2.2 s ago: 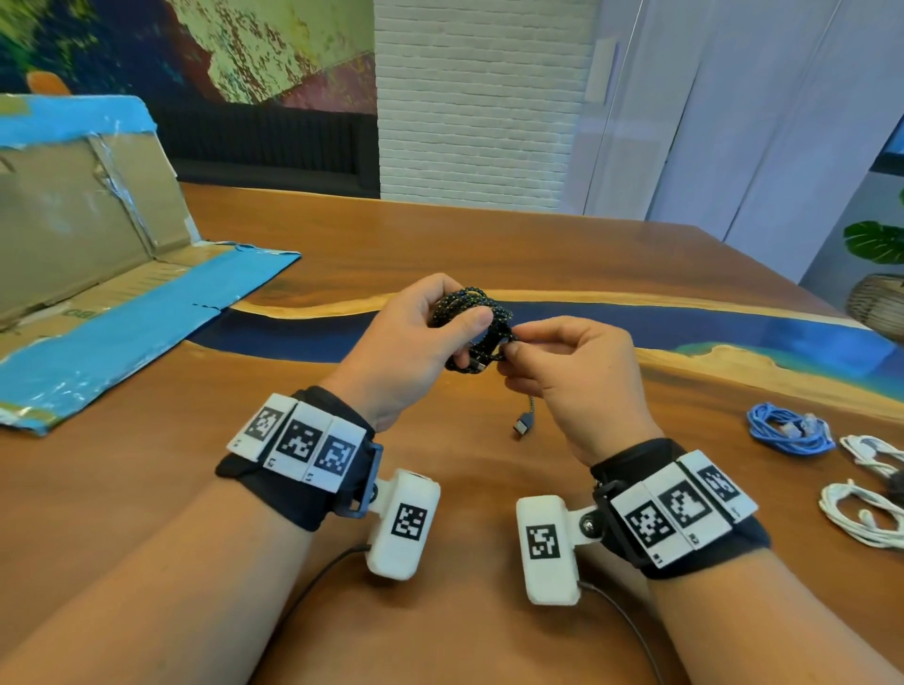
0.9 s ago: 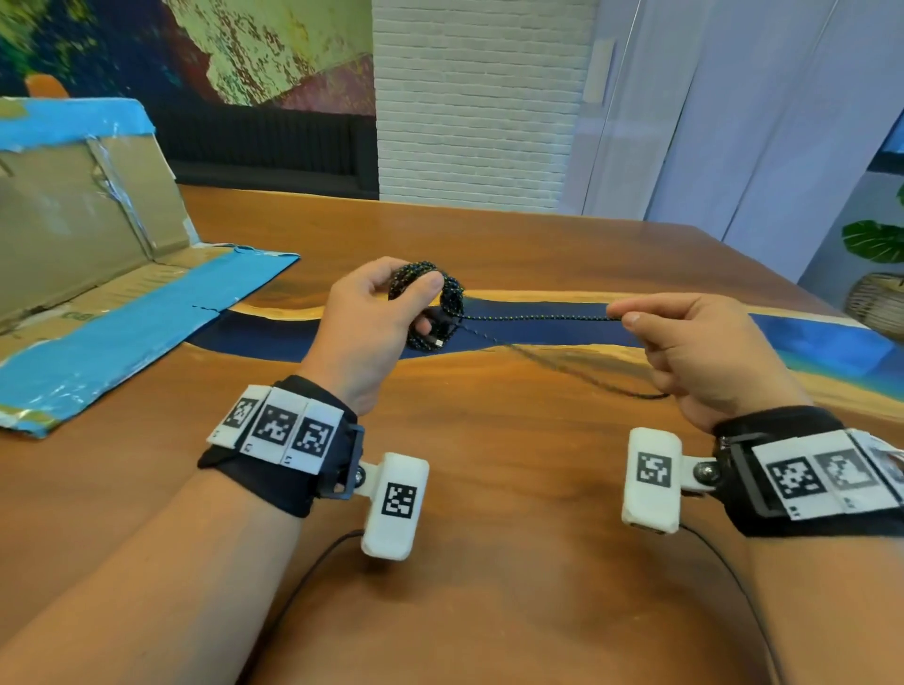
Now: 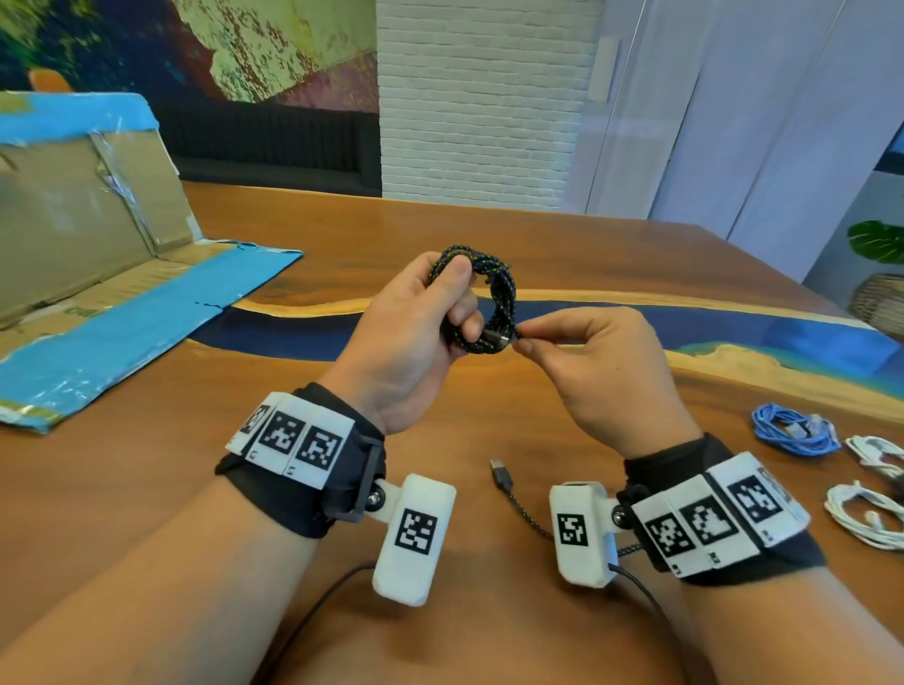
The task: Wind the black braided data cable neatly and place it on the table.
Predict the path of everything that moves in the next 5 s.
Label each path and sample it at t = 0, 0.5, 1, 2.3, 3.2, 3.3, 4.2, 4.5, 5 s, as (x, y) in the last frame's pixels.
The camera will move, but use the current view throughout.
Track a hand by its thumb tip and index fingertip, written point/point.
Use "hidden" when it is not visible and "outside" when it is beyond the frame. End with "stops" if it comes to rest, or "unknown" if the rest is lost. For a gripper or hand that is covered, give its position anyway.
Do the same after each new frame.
black braided cable: (475, 298) (481, 294) (495, 319) (544, 338) (578, 316) (559, 319) (505, 337) (509, 341) (502, 347)
left hand: (459, 262)/(462, 285) (457, 259)/(476, 274) (483, 286)/(496, 300) (438, 283)/(446, 279) (438, 328)/(454, 320) (446, 327)/(459, 300) (477, 319)/(491, 338) (480, 285)/(516, 332) (501, 316)/(485, 281)
right hand: (519, 341)/(513, 331) (528, 326)/(502, 317) (508, 338)/(502, 331) (544, 338)/(539, 342) (587, 320)/(572, 313) (571, 323)/(555, 318) (521, 345)/(509, 348) (523, 346)/(500, 346) (512, 348)/(497, 349)

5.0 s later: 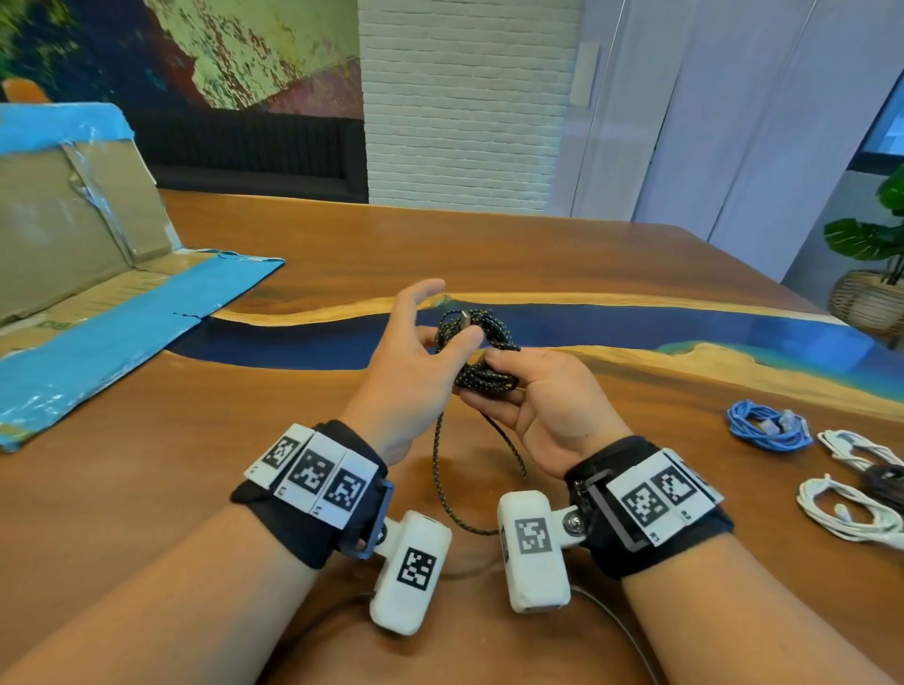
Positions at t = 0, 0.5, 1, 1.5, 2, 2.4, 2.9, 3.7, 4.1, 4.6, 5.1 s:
black braided cable: (476, 352) (534, 334) (563, 326) (493, 353) (481, 362) (475, 365) (522, 351) (492, 361) (490, 359) (493, 366) (480, 379)
left hand: (474, 321)/(457, 287) (341, 264)/(358, 259) (331, 276)/(349, 276) (453, 357)/(470, 348) (479, 357)/(474, 310) (469, 335)/(460, 323) (292, 274)/(282, 250) (474, 366)/(462, 348) (476, 362)/(466, 349) (454, 337)/(460, 305) (477, 331)/(484, 328)
right hand: (487, 353)/(472, 354) (544, 337)/(537, 342) (573, 327)/(565, 332) (506, 353)/(486, 360) (494, 365)/(471, 373) (484, 362)/(463, 368) (532, 352)/(522, 358) (505, 360)/(486, 364) (501, 358)/(481, 362) (498, 366)/(481, 370) (483, 374)/(464, 378)

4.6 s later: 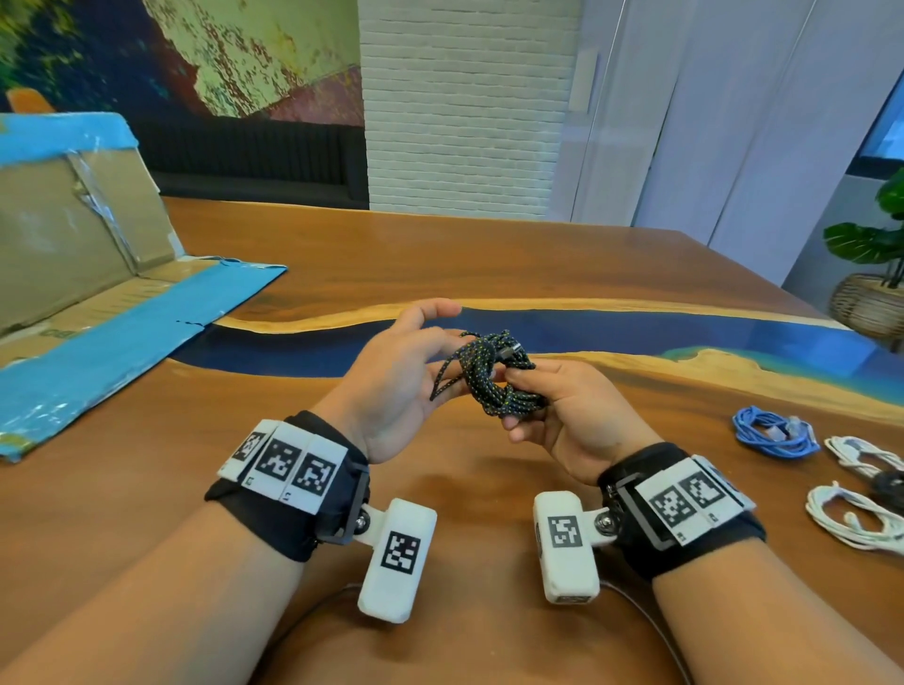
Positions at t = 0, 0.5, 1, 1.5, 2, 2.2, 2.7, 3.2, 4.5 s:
black braided cable: (499, 374) (486, 387) (492, 391) (498, 367) (497, 373) (499, 369) (493, 379) (480, 383) (477, 369)
left hand: (460, 345)/(465, 312) (483, 339)/(489, 336) (343, 273)/(367, 269) (483, 381)/(502, 363) (471, 362)/(476, 350) (472, 352)/(484, 342) (484, 356)/(489, 335) (478, 375)/(492, 332) (476, 363)/(479, 330)
right hand: (504, 374)/(486, 378) (489, 382)/(469, 386) (493, 387)/(482, 384) (509, 365)/(483, 349) (505, 371)/(487, 348) (504, 367)/(488, 350) (492, 371)/(510, 340) (586, 306)/(589, 306) (493, 365)/(504, 349)

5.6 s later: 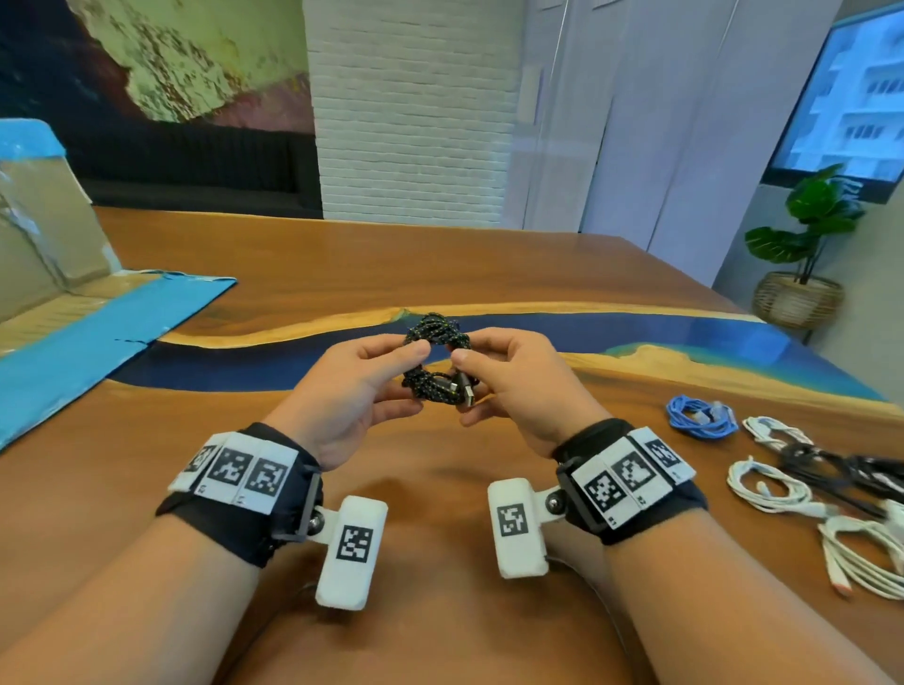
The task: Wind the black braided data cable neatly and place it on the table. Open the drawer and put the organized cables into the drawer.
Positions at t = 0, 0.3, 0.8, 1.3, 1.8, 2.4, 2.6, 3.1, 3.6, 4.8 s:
black braided cable: (438, 360) (554, 378) (680, 451) stops
left hand: (425, 345)/(432, 345) (432, 358)/(447, 366) (417, 353)/(432, 372) unknown
right hand: (455, 357)/(449, 353) (568, 365)/(564, 364) (707, 439)/(710, 442) unknown

